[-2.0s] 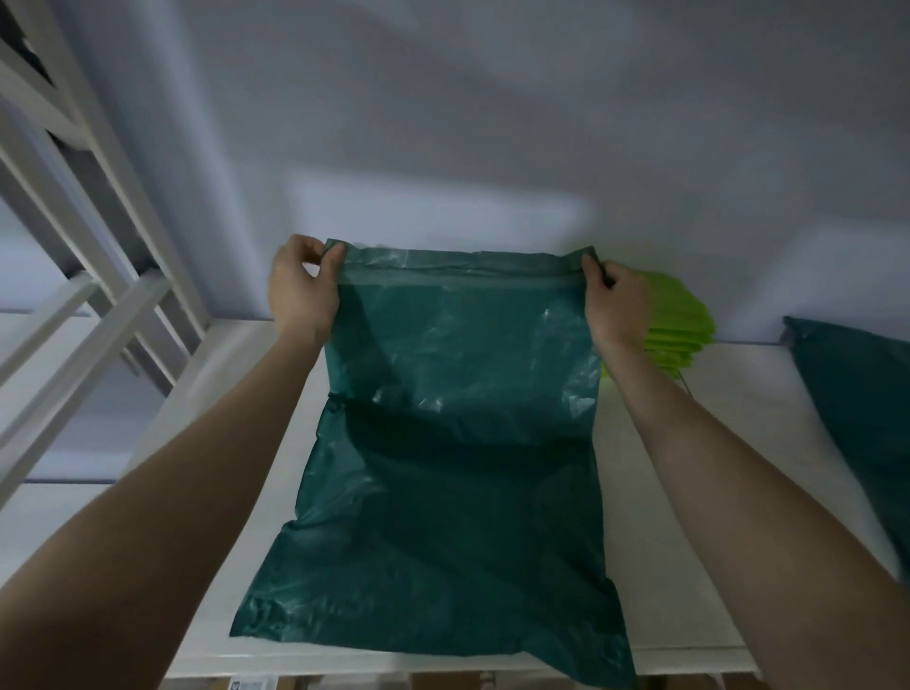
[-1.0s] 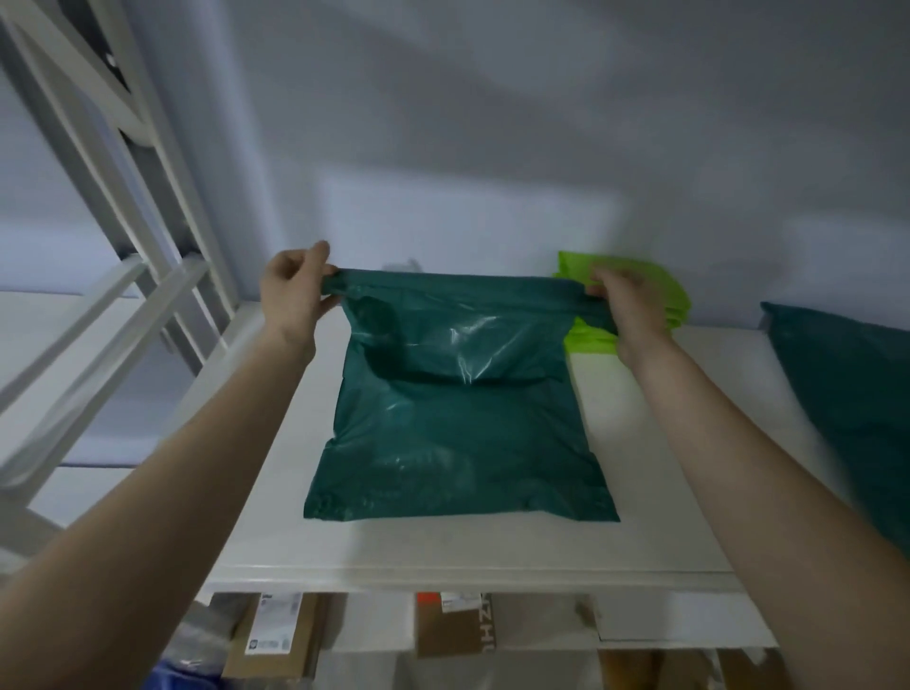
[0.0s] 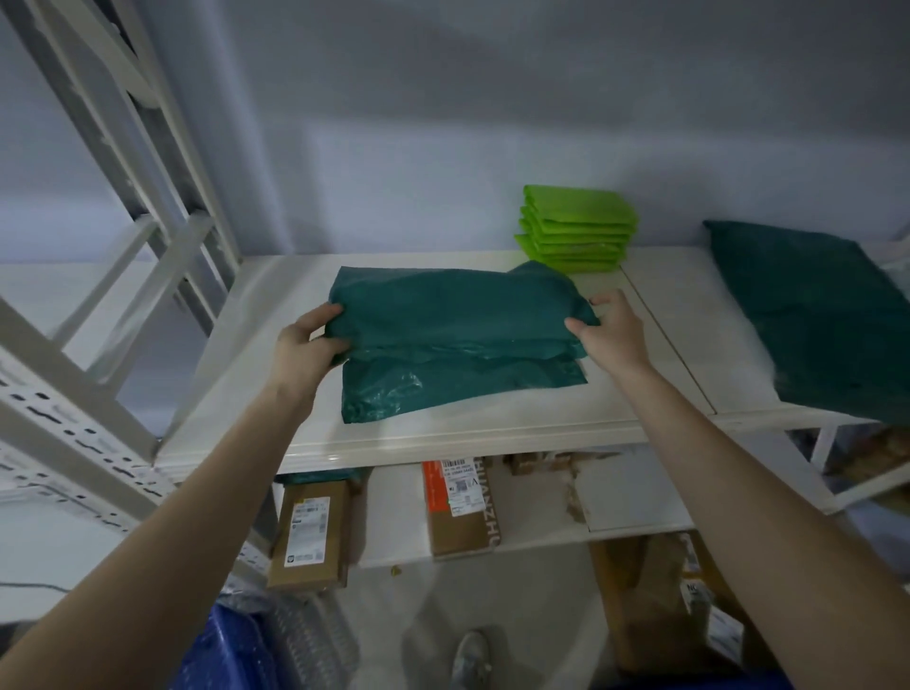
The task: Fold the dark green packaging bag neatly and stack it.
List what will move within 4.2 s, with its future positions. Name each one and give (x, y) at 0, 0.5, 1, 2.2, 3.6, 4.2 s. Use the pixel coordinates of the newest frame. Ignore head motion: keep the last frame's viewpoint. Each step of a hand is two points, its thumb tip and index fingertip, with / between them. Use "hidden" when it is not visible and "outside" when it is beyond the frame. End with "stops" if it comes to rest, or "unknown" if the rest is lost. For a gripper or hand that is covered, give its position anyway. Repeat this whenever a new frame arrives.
dark green packaging bag: (458, 339) (463, 344) (460, 341) (464, 343) (494, 327) (498, 326)
left hand: (346, 345)/(340, 307) (369, 387)/(352, 343) (369, 395)/(361, 360) (371, 246)/(364, 251) (403, 237)/(393, 253) (409, 263)/(392, 251)
right hand: (568, 317)/(589, 301) (574, 329)/(585, 320) (555, 336)/(574, 339) (538, 267)/(537, 263) (593, 250)/(594, 285) (577, 270)/(588, 269)

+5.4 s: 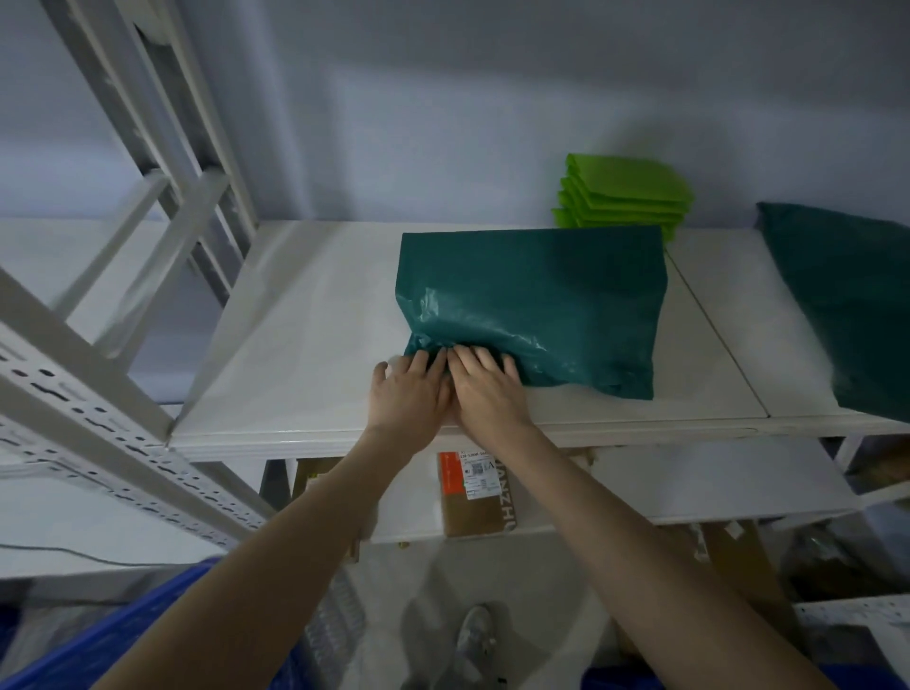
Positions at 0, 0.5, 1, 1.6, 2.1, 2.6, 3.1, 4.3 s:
dark green packaging bag: (530, 306) (524, 304) (519, 307) (512, 308) (501, 309) (501, 312) (501, 311) (468, 293)
left hand: (445, 380)/(444, 344) (449, 378)/(442, 352) (463, 370)/(448, 348) (517, 384)/(517, 348) (528, 391)/(523, 359) (527, 386)/(524, 364) (527, 389)/(521, 366) (445, 263)/(429, 233)
right hand: (452, 385)/(448, 345) (488, 387)/(494, 350) (500, 388)/(502, 354) (536, 395)/(543, 364) (557, 393)/(568, 374) (572, 379)/(583, 353) (610, 384)/(629, 367) (548, 271)/(587, 225)

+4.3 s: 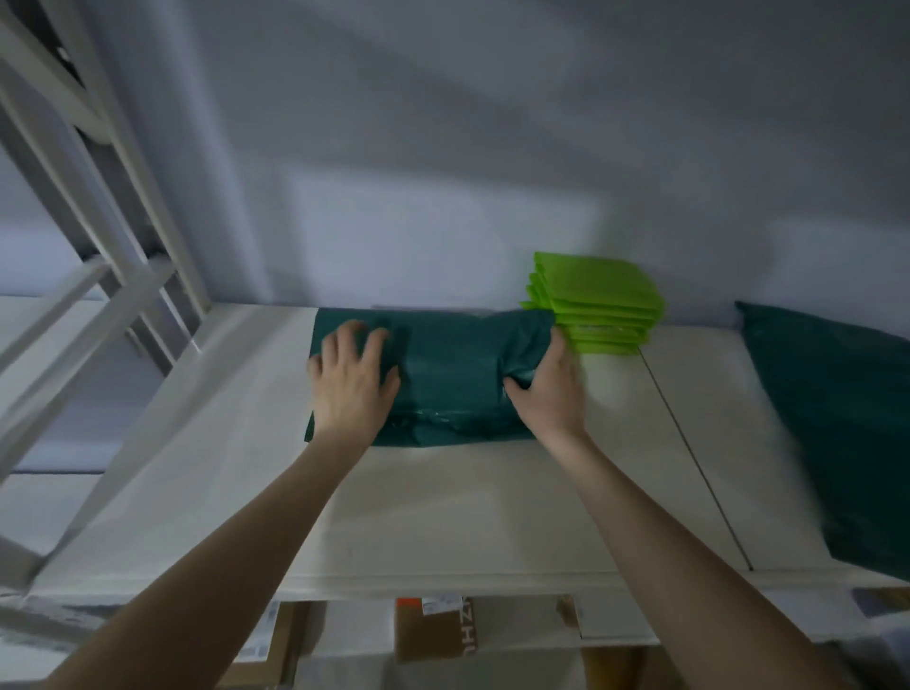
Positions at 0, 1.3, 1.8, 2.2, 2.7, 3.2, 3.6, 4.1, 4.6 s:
dark green packaging bag: (438, 376) (441, 321) (401, 313) stops
dark green packaging bag: (876, 438) (876, 438) (876, 438) (876, 438) (885, 449) (837, 474) (795, 481) (791, 523) (733, 480)
left hand: (389, 371)/(374, 338) (457, 326)/(455, 274) (685, 366)/(688, 304) (826, 435)/(805, 383) (846, 462)/(823, 428) (760, 433)/(764, 446) (783, 384)/(734, 362) (781, 386)/(740, 384) (718, 360)/(694, 340)
right hand: (504, 381)/(548, 333) (503, 333)/(504, 285) (771, 371)/(767, 320) outside outside outside outside outside/(907, 459) (871, 395)/(884, 395)

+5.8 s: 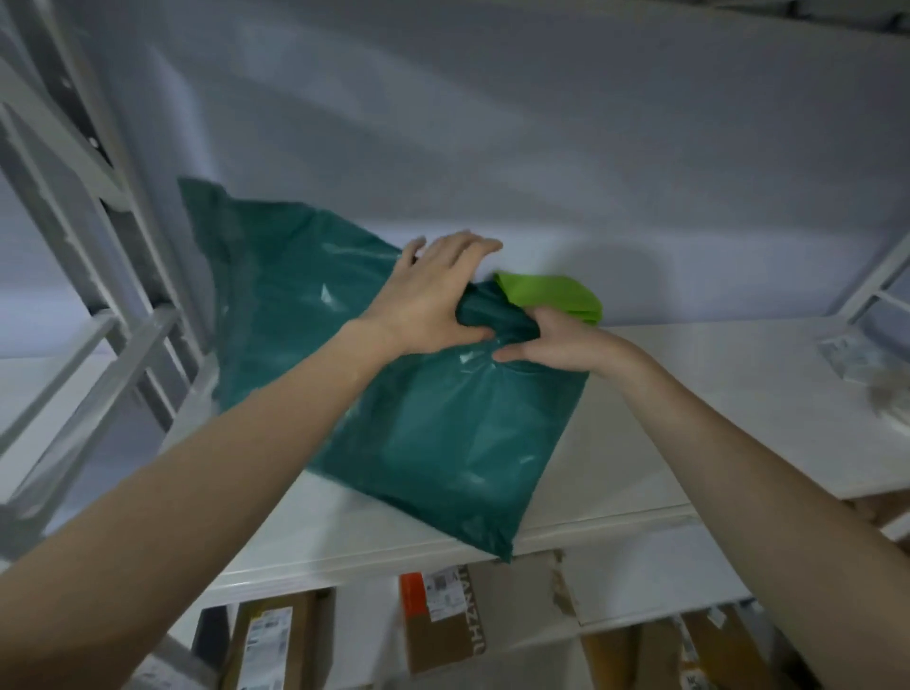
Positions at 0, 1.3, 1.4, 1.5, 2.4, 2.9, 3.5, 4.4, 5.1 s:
dark green packaging bag: (398, 373) (412, 391) (412, 392) (412, 392) (410, 401) (414, 402) (415, 410) (423, 422) (423, 420)
left hand: (494, 331)/(495, 241) (352, 416)/(321, 393) (389, 438)/(387, 416) (412, 459)/(414, 432) (380, 450)/(354, 425) (400, 405)/(393, 391) (369, 356)/(362, 342) (357, 318)/(334, 313) (319, 304)/(323, 305)
right hand: (487, 351)/(486, 329) (472, 420)/(503, 395) (440, 437)/(450, 406) (418, 460)/(421, 430) (458, 449)/(477, 421) (428, 408)/(432, 391) (449, 361)/(457, 339) (447, 320)/(458, 295) (496, 324)/(501, 298)

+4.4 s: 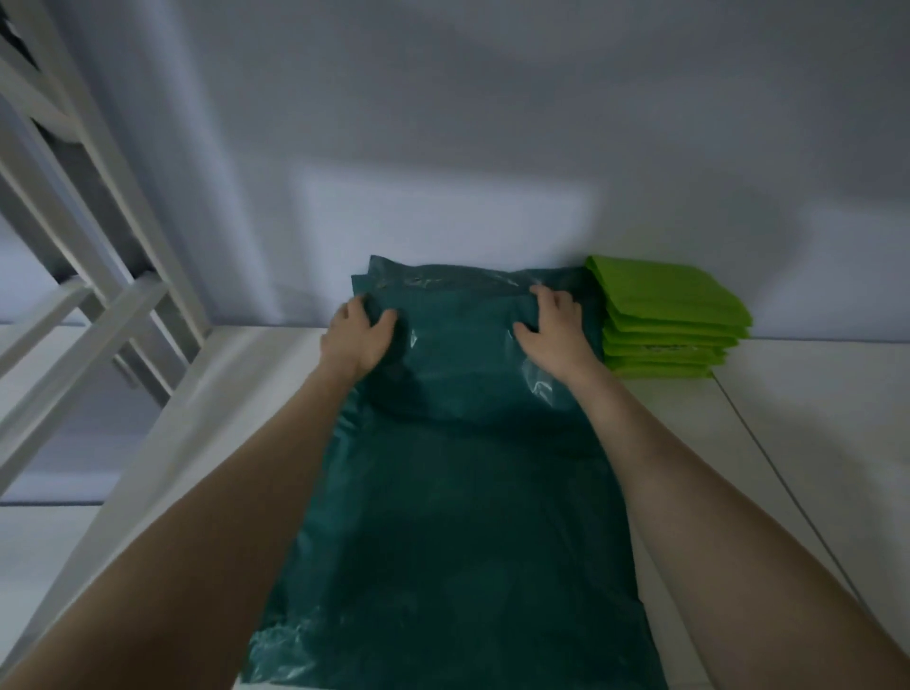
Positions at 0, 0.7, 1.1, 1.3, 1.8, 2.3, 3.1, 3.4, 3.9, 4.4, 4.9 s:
dark green packaging bag: (469, 462) (471, 465) (466, 460) (470, 465) (469, 487) (460, 557) (465, 532) (470, 509) stops
left hand: (392, 310)/(364, 297) (342, 288)/(347, 288) (342, 295)/(346, 291) (339, 293)/(351, 291) (315, 320)/(324, 326) (320, 458)/(303, 488) (340, 490)/(339, 494) (332, 477)/(338, 478) (334, 509)/(337, 496) (338, 529)/(315, 508) (335, 533)/(339, 472)
right hand: (515, 321)/(533, 285) (587, 334)/(596, 295) (579, 333)/(617, 289) (604, 327)/(637, 293) (632, 353)/(638, 334) (595, 520)/(585, 487) (585, 539)/(588, 537) (612, 535)/(605, 529) (609, 563)/(618, 532) (613, 581)/(642, 524) (613, 573)/(618, 517)

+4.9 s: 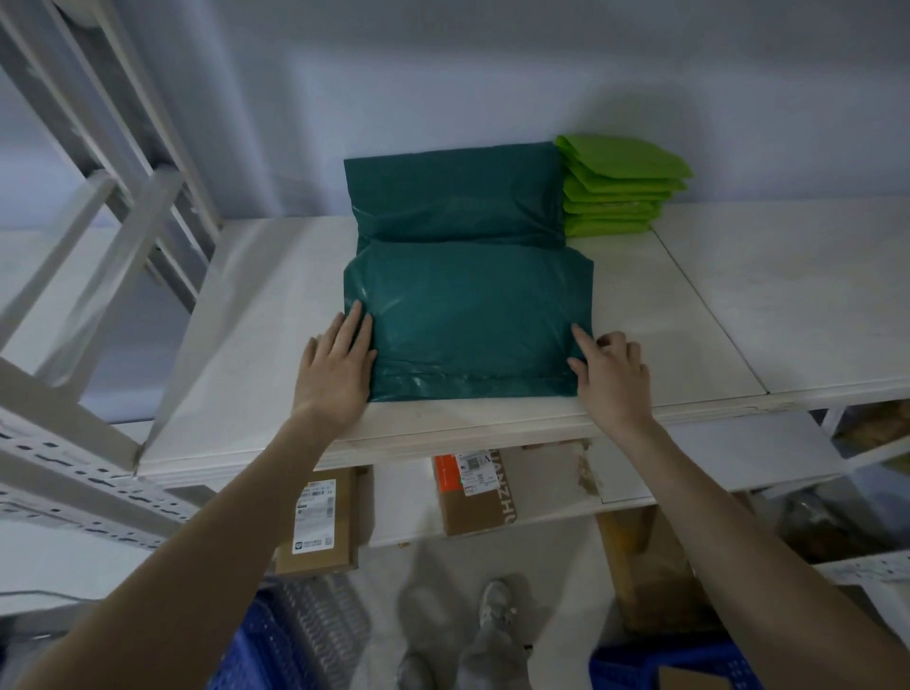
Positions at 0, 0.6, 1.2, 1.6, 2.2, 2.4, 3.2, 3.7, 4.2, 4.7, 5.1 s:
left hand: (371, 346)/(366, 308) (324, 276)/(329, 264) (363, 243)/(359, 252) (369, 264)/(364, 248) (346, 243)/(333, 227) (437, 248)/(413, 222) (421, 264)/(404, 242) (440, 292)/(426, 259) (379, 394)/(378, 363) (408, 402)/(407, 357) (430, 403)/(411, 363)
right hand: (576, 355)/(579, 321) (607, 279)/(605, 258) (568, 252)/(567, 236) (567, 255)/(562, 254) (576, 233)/(569, 229) (482, 232)/(488, 204) (504, 247)/(520, 223) (458, 306)/(461, 268) (389, 385)/(393, 365) (413, 395)/(421, 369) (458, 397)/(468, 365)

